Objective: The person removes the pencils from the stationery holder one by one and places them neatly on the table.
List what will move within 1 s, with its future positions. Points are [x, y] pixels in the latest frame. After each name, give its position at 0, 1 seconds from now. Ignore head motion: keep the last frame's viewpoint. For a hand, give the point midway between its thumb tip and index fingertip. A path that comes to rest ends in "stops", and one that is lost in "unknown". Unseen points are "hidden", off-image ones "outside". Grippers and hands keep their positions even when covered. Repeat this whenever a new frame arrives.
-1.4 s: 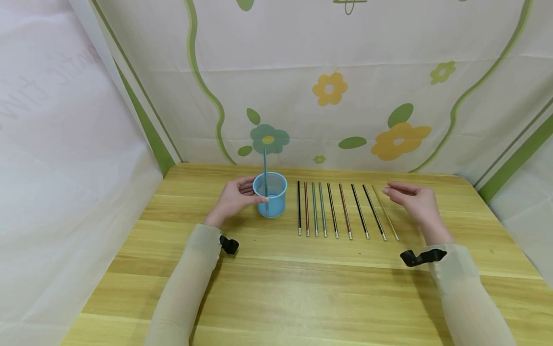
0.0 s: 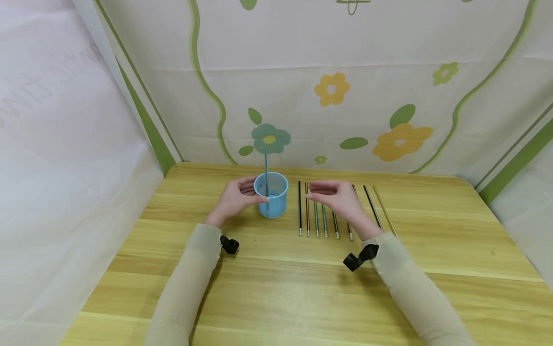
right hand: [309, 189] [273, 172]

